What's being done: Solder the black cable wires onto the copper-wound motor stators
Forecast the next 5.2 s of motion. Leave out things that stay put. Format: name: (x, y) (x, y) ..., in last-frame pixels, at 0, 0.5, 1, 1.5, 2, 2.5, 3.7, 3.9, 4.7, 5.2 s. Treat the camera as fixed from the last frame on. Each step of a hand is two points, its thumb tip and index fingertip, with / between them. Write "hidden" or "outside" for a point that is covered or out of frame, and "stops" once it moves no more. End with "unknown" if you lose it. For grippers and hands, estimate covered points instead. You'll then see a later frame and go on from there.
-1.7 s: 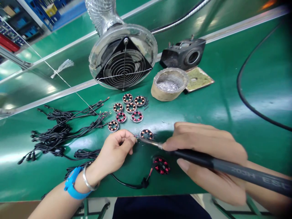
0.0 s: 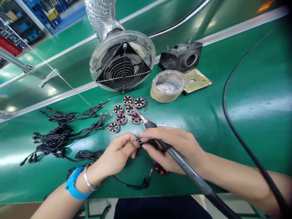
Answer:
soldering iron: (172, 153) (169, 144) (209, 151) (210, 153) (209, 157) (213, 157) (169, 146) (167, 147) (157, 149) (166, 162)
copper-wound stator: (142, 139) (144, 135) (146, 136) (146, 136) (146, 136) (146, 136) (144, 136) (144, 138) (151, 144) (156, 147)
bundled black cables: (88, 156) (88, 155) (88, 156) (88, 156) (89, 155) (88, 155) (86, 155) (86, 155) (84, 159) (89, 171)
thin silver solder wire: (75, 91) (75, 91) (75, 91) (75, 91) (75, 91) (75, 91) (75, 91) (75, 91) (111, 86) (68, 101)
left hand: (139, 140)/(135, 150) (138, 140)/(133, 149) (138, 138)/(135, 147) (137, 138)/(134, 147) (138, 138)/(135, 147) (138, 138)/(135, 147) (136, 141)/(134, 146) (138, 140)/(137, 146) (128, 163)/(140, 144) (82, 181)/(86, 162)
right hand: (150, 143)/(141, 138) (148, 138)/(141, 130) (175, 144)/(158, 133) (184, 150)/(172, 151) (185, 154)/(169, 152) (186, 153)/(171, 150) (150, 138)/(147, 137) (147, 140)/(145, 138) (147, 140)/(137, 139) (156, 174)/(150, 157)

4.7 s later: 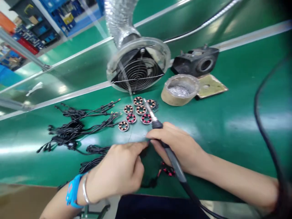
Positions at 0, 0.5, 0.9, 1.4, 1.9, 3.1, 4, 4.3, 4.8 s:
soldering iron: (168, 149) (176, 162) (153, 151) (70, 65) (85, 68) (156, 143) (159, 155) (160, 149) (159, 150)
copper-wound stator: (159, 146) (162, 152) (145, 151) hidden hidden (82, 66) stops
red-wound stator: (168, 168) (170, 170) (151, 157) hidden hidden (85, 69) stops
red-wound stator: (146, 119) (146, 119) (146, 119) hidden hidden (143, 132) (149, 148) (147, 144) (147, 145)
bundled black cables: (97, 151) (98, 164) (71, 174) (37, 83) (66, 71) (60, 71) stops
thin silver solder wire: (128, 85) (85, 98) (59, 88) (34, 86) (23, 86) (115, 86) (103, 79) stops
left hand: (138, 159)/(150, 143) (92, 172)/(96, 155) (61, 179)/(64, 174) (24, 96)/(23, 92) (12, 109)/(23, 108) (127, 132)/(132, 129) (142, 146)/(136, 152) (139, 141)/(129, 147) (136, 152)/(129, 155)
right hand: (157, 140)/(148, 137) (164, 174)/(159, 156) (148, 158)/(138, 150) (70, 73)/(71, 66) (84, 64)/(86, 57) (148, 139)/(143, 137) (150, 150)/(143, 146) (149, 149)/(145, 140) (148, 150)/(145, 140)

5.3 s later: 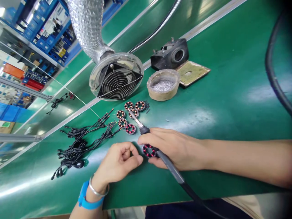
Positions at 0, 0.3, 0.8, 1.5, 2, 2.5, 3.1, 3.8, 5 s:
soldering iron: (160, 155) (160, 155) (161, 156) (162, 156) hidden hidden (162, 146) (162, 147) (164, 149)
red-wound stator: (150, 150) (150, 152) (150, 152) (149, 153) hidden hidden (154, 144) (154, 145) (154, 146)
thin silver solder wire: (82, 102) (82, 102) (82, 102) (82, 102) (73, 99) (75, 102) (76, 104) (73, 109) (68, 100)
left hand: (142, 158)/(135, 163) (144, 149)/(136, 157) (138, 150)/(134, 155) (148, 163)/(145, 169) (90, 150)/(96, 148) (94, 150)/(93, 152) (100, 148)/(99, 154) (102, 145)/(99, 130) (62, 156)/(65, 161)

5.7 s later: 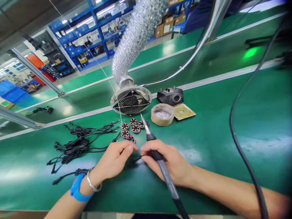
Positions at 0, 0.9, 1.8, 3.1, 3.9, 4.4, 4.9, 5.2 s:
soldering iron: (161, 163) (155, 154) (159, 153) (156, 157) (175, 152) (183, 150) (181, 152) (180, 158)
coiled black cable: (81, 173) (86, 181) (87, 181) (86, 181) (85, 180) stops
left hand: (136, 150)/(136, 157) (137, 152)/(136, 166) (136, 151)/(135, 158) (140, 155)/(140, 162) (138, 152)/(138, 158) stops
right hand: (147, 156)/(142, 152) (141, 158)/(140, 147) (145, 156)/(142, 145) (146, 151)/(139, 147) (157, 146)/(147, 134) (165, 149)/(159, 148) (165, 152)/(157, 150) (165, 158)/(154, 154)

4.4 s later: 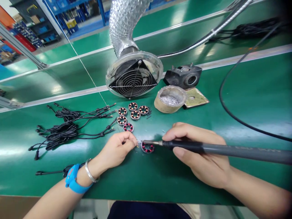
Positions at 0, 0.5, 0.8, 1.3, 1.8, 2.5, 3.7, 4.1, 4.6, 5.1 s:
soldering iron: (203, 148) (201, 151) (200, 161) (202, 162) (194, 156) (168, 161) (192, 154) (205, 155) (203, 158) (210, 157)
coiled black cable: (72, 170) (73, 169) (74, 169) (74, 169) (74, 169) (72, 171) (76, 169) stops
right hand: (174, 143)/(167, 143) (174, 147)/(165, 146) (175, 156)/(161, 151) (178, 157)/(164, 152) (166, 144)/(156, 136) (149, 147)/(139, 147) (163, 143)/(151, 134) (179, 152)/(167, 149) (179, 154)/(167, 152) (180, 151)/(170, 144)

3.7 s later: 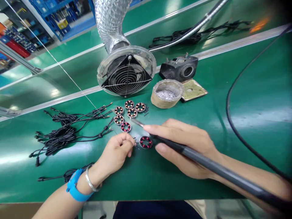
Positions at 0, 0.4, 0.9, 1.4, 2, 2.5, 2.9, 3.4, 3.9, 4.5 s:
soldering iron: (189, 152) (202, 152) (201, 156) (207, 155) (173, 160) (168, 163) (162, 154) (182, 153) (202, 159) (201, 161)
red-wound stator: (146, 142) (146, 142) (146, 142) (146, 142) (142, 141) (140, 141) (139, 142) (144, 140) stops
left hand: (133, 142)/(132, 147) (134, 142)/(133, 148) (135, 141)/(133, 148) (134, 141)/(133, 147) (136, 143)/(135, 151) (138, 142)/(134, 154) (135, 141)/(130, 149) stops
right hand: (160, 142)/(145, 134) (176, 150)/(163, 148) (176, 152)/(163, 152) (177, 149)/(165, 144) (150, 143)/(140, 147) (148, 146)/(138, 147) (145, 144)/(137, 141) (157, 141)/(143, 134) (178, 154)/(163, 153) (175, 155)/(165, 156)

